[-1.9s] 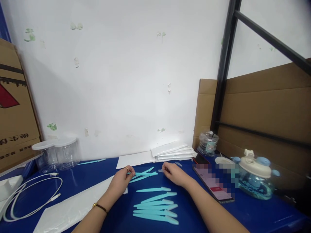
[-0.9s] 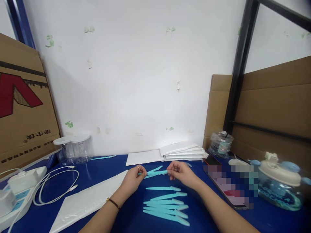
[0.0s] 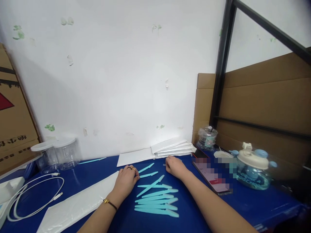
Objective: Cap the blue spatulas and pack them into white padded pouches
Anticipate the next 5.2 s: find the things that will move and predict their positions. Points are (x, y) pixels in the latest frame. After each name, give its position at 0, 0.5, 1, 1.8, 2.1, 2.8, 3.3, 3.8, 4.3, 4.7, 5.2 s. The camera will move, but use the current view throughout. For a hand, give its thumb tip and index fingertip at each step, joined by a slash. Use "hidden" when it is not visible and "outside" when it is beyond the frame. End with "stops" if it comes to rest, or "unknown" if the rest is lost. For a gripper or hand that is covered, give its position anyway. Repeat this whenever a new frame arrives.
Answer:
white padded pouch: (80, 203) (80, 203) (80, 203) (80, 203) (80, 203) (80, 203) (80, 203) (80, 203) (80, 203) (80, 203) (87, 201)
bunch of blue spatulas: (156, 202) (156, 202) (156, 202) (156, 202) (156, 202) (161, 216) outside (167, 205) (173, 223) outside (204, 199)
blue spatula: (146, 175) (146, 171) (150, 182) (152, 186) (152, 186) hidden hidden hidden hidden hidden hidden
blue spatula: (145, 169) (145, 169) (145, 169) (149, 169) (151, 171) hidden hidden hidden hidden hidden hidden
clear plastic cap: (178, 160) (178, 160) (178, 160) (161, 168) (159, 170) hidden hidden hidden hidden hidden hidden
left hand: (138, 176)/(138, 178) (137, 173)/(137, 175) (142, 182)/(141, 183) (140, 171)/(142, 172) (144, 172)/(144, 173) outside/(159, 200) outside (182, 206)/(180, 222) outside outside (118, 200)/(117, 172)
right hand: (168, 165)/(167, 167) (162, 165)/(161, 167) (162, 168)/(162, 170) (163, 167)/(160, 169) (161, 169)/(157, 170) outside/(160, 204) outside (154, 205)/(154, 198) outside/(159, 191) (219, 232)/outside (194, 183)/(193, 182)

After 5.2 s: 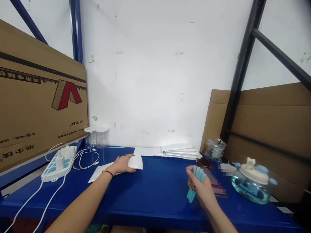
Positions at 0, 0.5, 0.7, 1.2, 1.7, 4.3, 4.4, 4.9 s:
white padded pouch: (117, 167) (158, 169) (158, 173) (157, 171) (157, 169) (154, 181) stops
stack of white padded pouches: (180, 151) (180, 151) (180, 151) (180, 151) (180, 151) (150, 148) (146, 148) (146, 146)
bunch of blue spatulas: (195, 184) (180, 136) (170, 143) hidden hidden hidden hidden hidden
left hand: (136, 171)/(135, 155) (161, 163)/(166, 148) (163, 165)/(167, 148) (160, 162)/(165, 152) (158, 160)/(163, 156) (132, 148)/(131, 147) (131, 148)/(130, 147) (133, 151)/(131, 146)
right hand: (189, 169)/(189, 170) (178, 119)/(179, 122) (165, 130)/(165, 133) (157, 136)/(160, 135) (163, 142)/(161, 140) unknown

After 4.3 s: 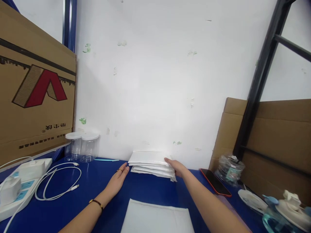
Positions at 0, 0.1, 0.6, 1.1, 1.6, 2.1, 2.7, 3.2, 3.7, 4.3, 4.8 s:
white padded pouch: (157, 220) (157, 220) (157, 220) (156, 202) (153, 182) (163, 168) (159, 169) (112, 190) (101, 197) stops
stack of white padded pouches: (152, 164) (146, 163) stops
bunch of blue spatulas: hidden hidden hidden hidden hidden hidden (180, 187) (171, 195) (166, 202) stops
left hand: (128, 166)/(127, 163) (127, 166)/(126, 163) (130, 171)/(126, 162) (153, 221)/(160, 186) (152, 197)/(159, 180) (160, 184)/(165, 167) (154, 182)/(159, 168) (103, 203)/(122, 179) (173, 209)/(162, 188) (173, 206)/(171, 190) (155, 186)/(156, 184)

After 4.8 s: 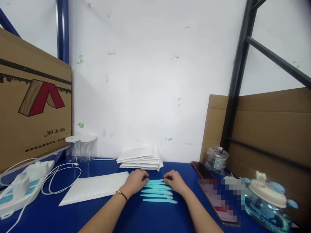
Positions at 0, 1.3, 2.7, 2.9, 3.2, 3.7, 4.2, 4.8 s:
left hand: (146, 177)/(148, 176) (149, 182)/(149, 185) (153, 189)/(151, 188) (151, 184)/(149, 184) (148, 183)/(147, 180) (145, 178)/(144, 179) (148, 186)/(146, 185) (152, 194)/(150, 193)
right hand: (166, 179)/(165, 178) (167, 186)/(168, 185) (167, 190)/(168, 188) (169, 185)/(170, 185) (172, 190)/(174, 187) (173, 181)/(174, 181) (170, 189)/(172, 188) (168, 199)/(170, 197)

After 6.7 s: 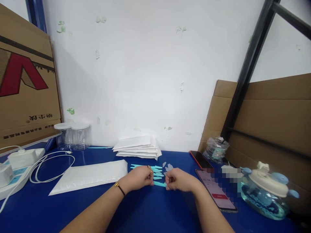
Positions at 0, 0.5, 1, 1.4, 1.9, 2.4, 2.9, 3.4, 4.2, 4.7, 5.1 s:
blue spatula: (157, 184) (151, 162) (152, 164) (153, 176) (154, 191) stops
blue spatula: hidden hidden hidden hidden hidden (151, 175) (152, 170) (153, 168) (151, 186) stops
clear plastic cap: hidden (172, 161) (167, 163) (164, 170) (169, 194) stops
left hand: (154, 185)/(152, 184) (147, 164)/(146, 164) (149, 166)/(148, 166) (152, 176)/(150, 176) (149, 179)/(150, 177) (146, 176)/(149, 176) (142, 170)/(147, 169) (144, 170)/(147, 170) (148, 176)/(149, 173) (146, 175)/(147, 176) (148, 178)/(148, 178)
right hand: (169, 191)/(169, 189) (171, 164)/(171, 161) (168, 162)/(169, 163) (163, 170)/(163, 170) (170, 185)/(169, 184) (170, 173)/(167, 172) (164, 177)/(162, 178) (163, 168)/(163, 170) (170, 174)/(169, 174) (169, 179)/(168, 179) (169, 182)/(169, 181)

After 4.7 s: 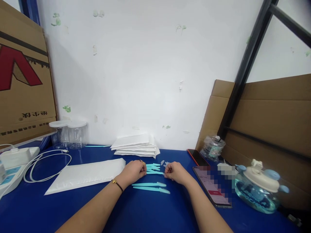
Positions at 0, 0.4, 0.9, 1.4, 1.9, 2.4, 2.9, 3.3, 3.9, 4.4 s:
blue spatula: hidden hidden hidden (149, 171) (152, 175) (150, 168) (153, 170) (151, 169) (155, 175) (153, 176)
left hand: (145, 173)/(145, 174) (146, 176)/(146, 176) (147, 178)/(148, 178) (144, 171)/(146, 171) (149, 174)/(147, 174) (146, 168)/(145, 170) (146, 171)/(149, 171) (143, 166)/(146, 166) (149, 174)/(148, 175) (150, 172)/(149, 171)
right hand: (167, 177)/(166, 176) (166, 180)/(167, 179) (166, 181)/(164, 180) (173, 171)/(171, 172) (162, 176)/(162, 177) (160, 169)/(156, 167) (172, 166)/(169, 167) (170, 174)/(169, 174) (164, 178)/(164, 177) (159, 167)/(161, 168)

